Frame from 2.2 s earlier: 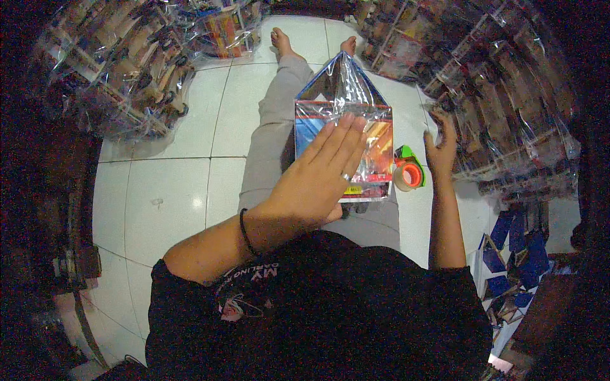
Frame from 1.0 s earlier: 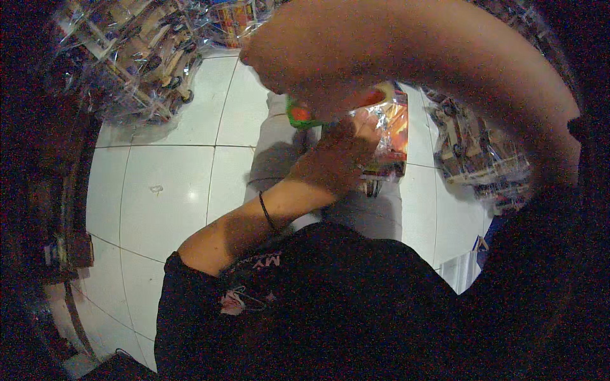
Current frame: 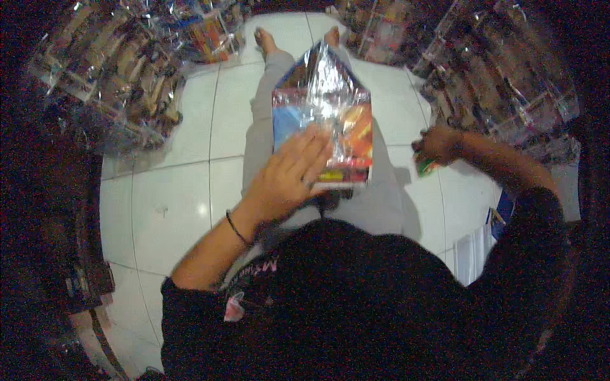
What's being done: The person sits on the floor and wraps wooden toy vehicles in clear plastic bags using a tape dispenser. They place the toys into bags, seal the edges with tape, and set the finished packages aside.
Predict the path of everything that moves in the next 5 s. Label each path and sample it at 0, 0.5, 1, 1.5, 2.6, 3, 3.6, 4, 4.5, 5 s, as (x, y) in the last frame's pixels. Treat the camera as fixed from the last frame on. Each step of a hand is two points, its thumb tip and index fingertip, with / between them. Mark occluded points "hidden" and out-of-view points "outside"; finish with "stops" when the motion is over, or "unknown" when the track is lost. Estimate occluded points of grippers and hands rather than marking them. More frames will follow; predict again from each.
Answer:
green and orange tape dispenser: (426, 162) (406, 157) (412, 159) stops
red toy truck in clear bag: (322, 124) (325, 103) (329, 142) (278, 120) (261, 130) (257, 126) (253, 122) (251, 124) (252, 125) (253, 129)
left hand: (317, 189)/(325, 147) (399, 179)/(381, 140) (294, 111)/(293, 117) (336, 166)/(344, 135) (221, 123)/(215, 126) (240, 109)/(237, 108) (237, 93)/(240, 98) (242, 91)/(245, 94) (248, 91)/(243, 93) (252, 96)/(254, 100)
right hand: (424, 154)/(414, 146) (409, 151)/(421, 139) (348, 100)/(322, 113) (303, 63)/(295, 76) (272, 91)/(266, 79) (271, 81)/(273, 74) (264, 92)/(248, 79) (255, 88)/(245, 69) (270, 94)/(267, 83) (276, 98)/(263, 88)

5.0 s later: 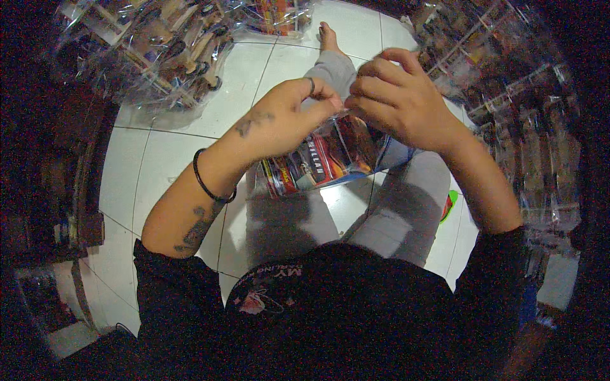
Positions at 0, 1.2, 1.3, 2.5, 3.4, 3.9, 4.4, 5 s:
left hand: (338, 108)/(335, 109) (337, 121)/(332, 120) (336, 123)/(331, 118) (334, 112)/(333, 118) (305, 149)/(298, 136) (328, 126)/(324, 119) (325, 138)/(316, 129) (301, 148)/(298, 142)
right hand: (364, 120)/(353, 102) (361, 132)/(353, 117) (362, 132)/(353, 118) (362, 122)/(355, 108) (363, 133)/(351, 118) (357, 130)/(349, 116) (352, 136)/(342, 124) (368, 134)/(354, 113)

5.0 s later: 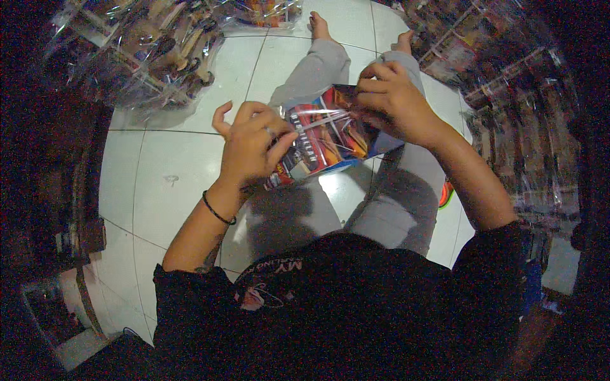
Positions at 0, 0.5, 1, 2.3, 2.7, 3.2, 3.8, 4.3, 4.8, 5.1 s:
green and orange tape dispenser: (446, 192) (446, 192) (446, 192) (283, 124) (293, 119) (387, 253) (438, 176) (440, 179) stops
red toy truck in clear bag: (326, 135) (310, 133) (327, 130) (324, 161) (318, 159) (331, 161) (341, 135) (347, 130) (328, 121) (430, 49)
left hand: (298, 137)/(294, 131) (284, 154)/(278, 146) (300, 158)/(300, 136) (328, 194)/(318, 168) (322, 194)/(315, 169) (329, 193)/(329, 161) (325, 177)/(343, 150) (314, 179)/(294, 146) (226, 67)/(233, 54) outside
right hand: (365, 119)/(349, 99) (321, 167)/(299, 144) (316, 168)/(302, 140) (286, 91)/(284, 75) (313, 95)/(303, 74) (398, 263)/(402, 228) (442, 184)/(451, 162) (435, 160)/(457, 158) (405, 128)/(382, 128) (479, 142)/(447, 119)

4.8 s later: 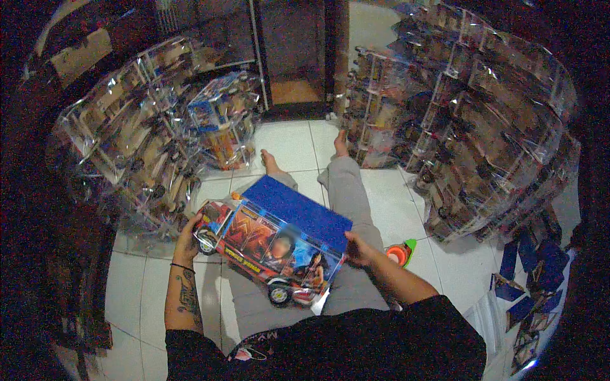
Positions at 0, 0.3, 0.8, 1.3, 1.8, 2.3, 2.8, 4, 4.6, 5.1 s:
red toy truck in clear bag: (278, 243) (322, 170) (401, 33) (397, 39) (374, 31) (374, 31) (374, 31) hidden hidden hidden
blue cartoon toy truck in clear bag: (222, 99) (222, 99) (222, 99) (222, 99) (222, 99) (222, 99) (220, 94) (297, 232) (289, 239) (292, 233)
left hand: (202, 216)/(207, 203) (178, 130)/(190, 109) (351, 4)/(362, 11) (362, 13)/(361, 29) (302, 197)/(289, 184) (296, 226)/(284, 208) (273, 184)/(248, 172) (163, 231)/(168, 235) (154, 224)/(168, 224) (151, 209)/(162, 212)
right hand: (344, 227)/(329, 233) (399, 210)/(369, 207) (442, 32)/(422, 29) (432, 31)/(418, 38) (301, 170)/(292, 148) (253, 114)/(249, 115) (231, 87)/(229, 89) (466, 139)/(457, 136) (372, 237)/(359, 176) (368, 238)/(359, 166)

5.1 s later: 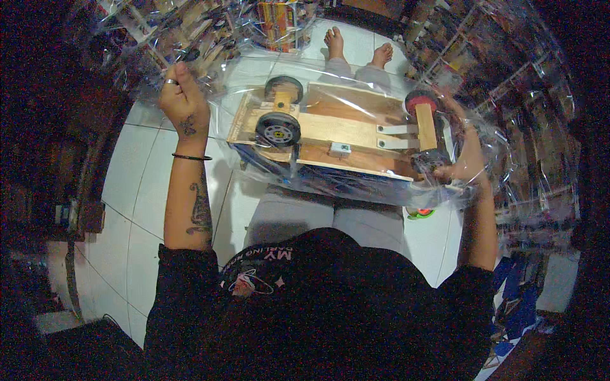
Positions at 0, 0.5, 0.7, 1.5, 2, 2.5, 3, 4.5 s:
blue cartoon toy truck in clear bag: (338, 135) (340, 157) (339, 155) (397, 133) (335, 109) (315, 109) (326, 110) (357, 138)
left hand: (182, 65)/(193, 74) (157, 99)/(173, 107) (151, 98)/(164, 111) (380, 109)/(370, 78) (266, 69)/(279, 75) (243, 72)/(255, 77) (249, 67)/(261, 77) (297, 132)/(309, 109)
right hand: (426, 172)/(440, 95) (495, 146)/(465, 126) (503, 139)/(484, 138) (304, 60)/(327, 63) (409, 42)/(412, 34) (369, 111)/(351, 81) (376, 96)/(369, 65) (473, 76)/(479, 70)

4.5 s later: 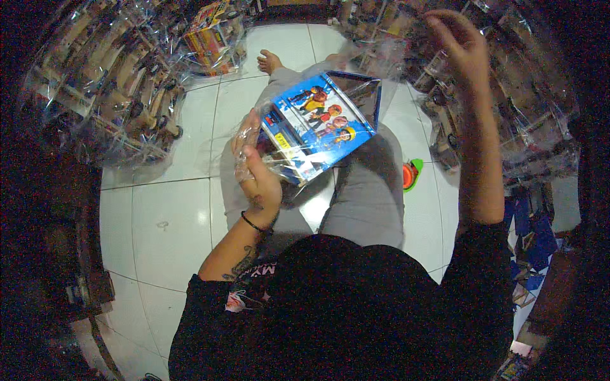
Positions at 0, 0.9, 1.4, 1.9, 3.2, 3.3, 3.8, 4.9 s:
green and orange tape dispenser: (411, 174) (411, 174) (411, 174) (411, 174) (449, 74) (329, 61) (287, 53) (417, 174)
blue cartoon toy truck in clear bag: (313, 129) (310, 129) (316, 126) (313, 123) (318, 127) (311, 131) (311, 129) (309, 116)
left hand: (246, 145)/(253, 117) (369, 176)/(363, 127) (361, 153)/(315, 95) (358, 155)/(316, 105) (345, 172)/(340, 147) (343, 170)/(337, 145) (345, 167)/(337, 154) (327, 194)/(342, 177)
right hand: (411, 25)/(415, 17) (338, 70)/(324, 63) (352, 85)/(331, 72) (360, 111)/(333, 99) (452, 103)/(452, 82) (371, 45)/(368, 14) (307, 49)/(296, 37) (423, 181)/(428, 171)

